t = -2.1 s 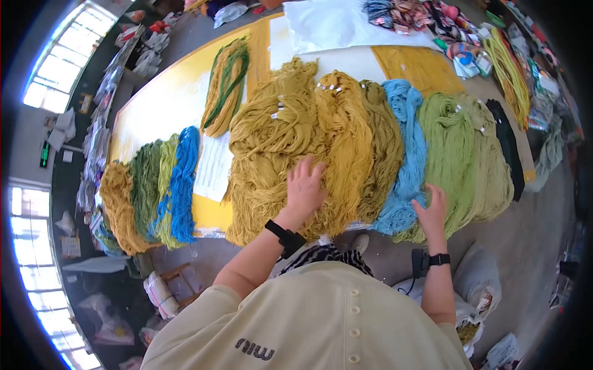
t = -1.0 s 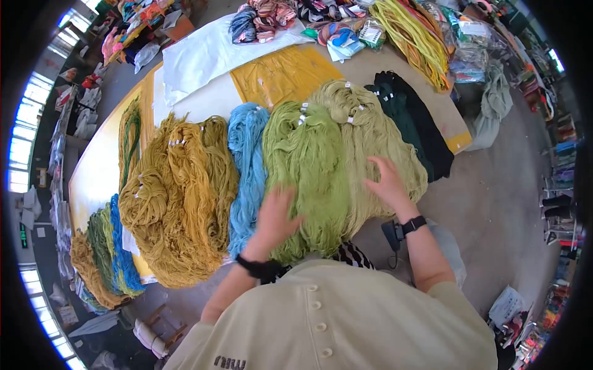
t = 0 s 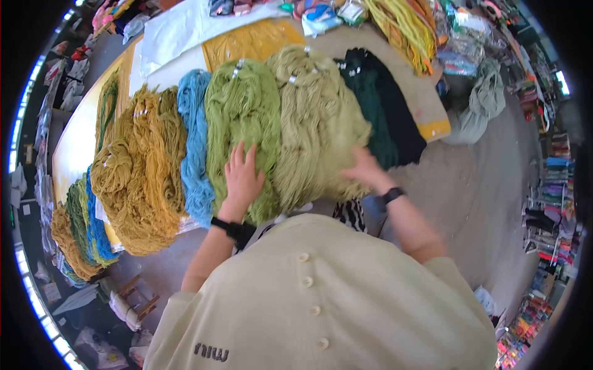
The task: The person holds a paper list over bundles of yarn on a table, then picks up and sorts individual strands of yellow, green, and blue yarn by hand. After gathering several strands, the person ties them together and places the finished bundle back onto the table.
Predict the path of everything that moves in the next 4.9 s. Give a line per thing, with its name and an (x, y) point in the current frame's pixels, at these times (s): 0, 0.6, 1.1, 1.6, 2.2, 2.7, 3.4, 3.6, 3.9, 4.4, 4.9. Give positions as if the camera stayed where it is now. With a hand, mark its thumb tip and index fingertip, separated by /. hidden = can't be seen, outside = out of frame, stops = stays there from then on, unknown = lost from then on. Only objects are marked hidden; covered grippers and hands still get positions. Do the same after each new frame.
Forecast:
mustard, khaki and dark mixed yarn bundle: hidden hidden hidden hidden (406, 152) (266, 290) (378, 110) (392, 119) (235, 325) (323, 235) (255, 250)
left hand: (259, 170)/(251, 144) (335, 156)/(326, 134) (337, 152)/(326, 134) (340, 150)/(331, 133) (412, 159)/(406, 155) (255, 300)/(259, 294) (387, 109)/(378, 112) (390, 112)/(390, 122) outside (313, 208)/(318, 200) (232, 278)/(241, 271)
right hand: (346, 174)/(355, 148) (384, 70)/(391, 56) (404, 72)/(407, 65) (395, 48)/(395, 47) (407, 146)/(405, 139) (380, 85)/(379, 85) (383, 101)/(378, 98) (372, 101)/(356, 92) (374, 94)/(357, 89) (311, 84)/(306, 80) (319, 178)/(314, 172)

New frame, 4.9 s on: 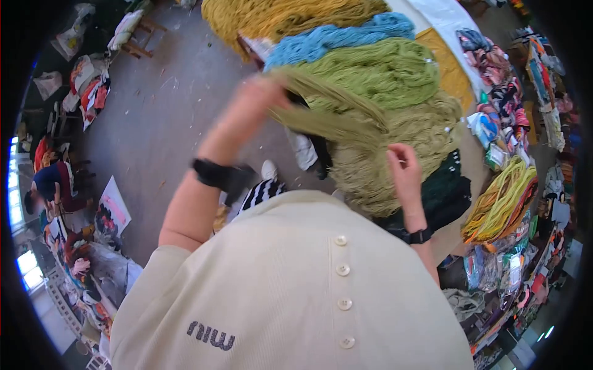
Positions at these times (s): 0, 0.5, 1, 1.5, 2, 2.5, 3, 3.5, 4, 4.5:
mustard, khaki and dark mixed yarn bundle: (310, 106) (134, 87) (257, 8) (321, 8) outside outside outside outside outside outside
left hand: (269, 88)/(275, 98) (144, 65)/(149, 61) outside (330, 7)/(327, 14) outside outside outside outside outside outside
right hand: (388, 156)/(390, 149) (332, 124)/(333, 122) (427, 55)/(429, 59) (344, 15)/(350, 19) (349, 75)/(356, 69) (327, 59)/(345, 43) (313, 39)/(331, 35) (400, 19)/(403, 26) (318, 3)/(329, 3) (360, 8)/(368, 16)

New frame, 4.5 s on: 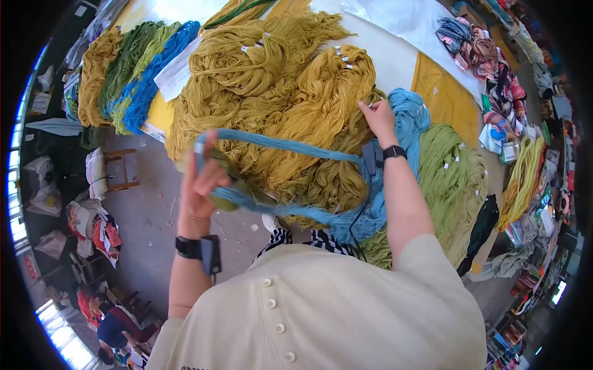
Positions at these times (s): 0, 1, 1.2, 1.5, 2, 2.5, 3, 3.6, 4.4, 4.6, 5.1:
mustard, khaki and dark mixed yarn bundle: (221, 180) (145, 213) (147, 195) (219, 197) (248, 186) (117, 236) (116, 211) (175, 128) (180, 122) (182, 123) (104, 214)
left hand: (192, 154)/(208, 145) (57, 297)/(51, 289) (134, 198)/(139, 197) (201, 164)/(213, 167) (235, 180)/(240, 171) (74, 268)/(77, 271) (74, 197)/(74, 192) (164, 98)/(175, 97) (178, 89)/(189, 91) (175, 95)/(182, 101) (43, 255)/(44, 251)
right hand: (366, 103)/(375, 106) (355, 150)/(357, 141) (356, 93)/(358, 88) (357, 72)/(360, 68) (262, 182)/(263, 157) (280, 182)/(290, 165) (231, 72)/(238, 69) (173, 107)/(180, 101) (174, 96)/(181, 92) (221, 70)/(223, 55) (268, 54)/(272, 56)

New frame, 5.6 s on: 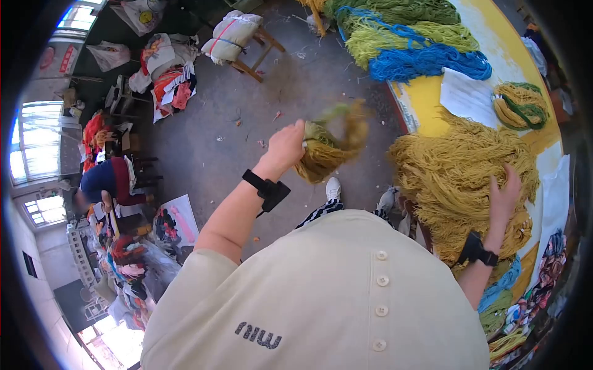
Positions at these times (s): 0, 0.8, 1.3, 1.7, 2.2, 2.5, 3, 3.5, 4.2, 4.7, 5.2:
green and yellow mixed yarn bundle: (520, 105) (520, 105) (520, 105) (520, 105) (520, 105) (522, 105) (527, 112) hidden (420, 35) (402, 30) (407, 43)
mustard, khaki and dark mixed yarn bundle: (329, 143) (333, 104) (462, 172) (449, 178) (454, 161) stops
thin bright blue yarn skein: hidden hidden hidden hidden hidden hidden (523, 96) hidden outside outside (404, 9)
left hand: (303, 152)/(301, 136) (300, 157)/(335, 116) (436, 124)/(446, 121) (454, 84)/(460, 75) (399, 18)/(409, 2) (399, 19)/(408, 2) (400, 20)/(408, 3) (399, 17)/(408, 2) outside outside outside
right hand: (494, 178)/(506, 163) (297, 64)/(299, 36) (540, 211)/(543, 208) (504, 238)/(494, 238) (520, 125)/(523, 130) (499, 91)/(507, 94) (529, 106)/(529, 110) unknown

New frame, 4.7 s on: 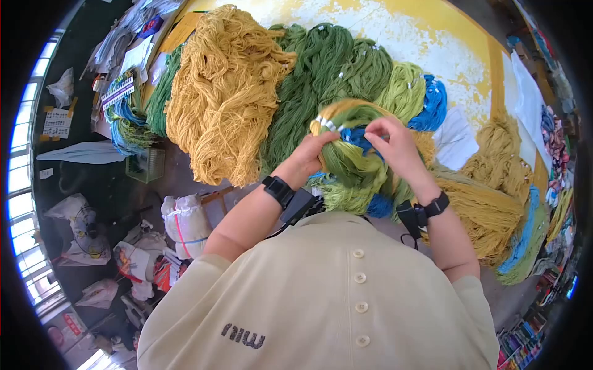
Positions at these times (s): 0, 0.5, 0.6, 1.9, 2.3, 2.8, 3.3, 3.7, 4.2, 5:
green and yellow mixed yarn bundle: (357, 143) (366, 145) (367, 146) (355, 151) (368, 156) (359, 153) (394, 154) (389, 151) (390, 145) (387, 137)
mustard, khaki and dark mixed yarn bundle: (477, 211) (477, 211) (477, 211) (477, 211) (482, 199) (493, 213) (495, 210) (435, 177) (436, 174) (432, 171)
thin bright blue yarn skein: (358, 139) (360, 141) (361, 141) (487, 222) (482, 220) (488, 225) (480, 222) (418, 182) (413, 183) (393, 173)
left hand: (338, 134)/(342, 129) (339, 144)/(323, 129) (335, 151)/(327, 135) (336, 137)/(328, 126) (358, 141)/(350, 131) (353, 141)/(346, 132) (401, 134)/(400, 133) (414, 163)/(420, 152) (423, 160)/(423, 144) (395, 146)/(392, 133)
right hand: (369, 137)/(371, 131) (350, 152)/(352, 151) (347, 152)/(352, 153) (528, 221)/(529, 218) (513, 213)/(514, 208) (509, 245)/(515, 239) (506, 221)/(514, 206) (434, 172)/(433, 149) (428, 165)/(434, 146) (436, 171)/(446, 157)

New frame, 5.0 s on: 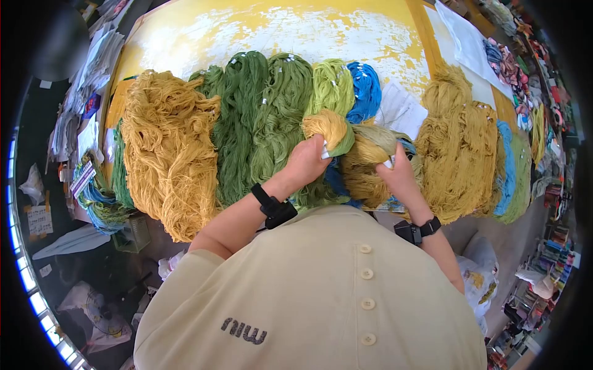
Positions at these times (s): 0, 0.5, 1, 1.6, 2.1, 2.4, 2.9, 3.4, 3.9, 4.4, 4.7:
white paper list: (400, 111) (400, 111) (400, 111) (400, 111) (400, 111) (400, 111) (400, 111) (396, 124) (447, 136) (400, 114) (395, 121)
green and yellow mixed yarn bundle: (326, 143) (321, 149) (318, 149) (312, 155) (316, 153) (300, 46) outside (301, 26) stops
mustard, khaki and dark mixed yarn bundle: (375, 162) (375, 156) (378, 159) (555, 207) (466, 175) (462, 170) (465, 166) stops
large bright blue yarn bundle: (364, 94) (364, 94) (364, 94) (364, 94) (364, 94) (364, 94) (364, 94) (364, 94) (410, 124) (397, 170) (397, 170)
thin bright blue yarn skein: (335, 180) (349, 172) (364, 164) (541, 214) hidden hidden hidden hidden hidden hidden hidden
left hand: (331, 153)/(324, 142) (343, 146)/(346, 140) (341, 147)/(341, 142) (274, 131)/(275, 130) (326, 131)/(322, 123) outside outside (368, 85)/(372, 53) (430, 98)/(426, 89) (369, 133)/(368, 127) (375, 138)/(367, 116)
right hand: (377, 162)/(384, 144) (353, 145)/(357, 129) (385, 157)/(385, 138) unknown

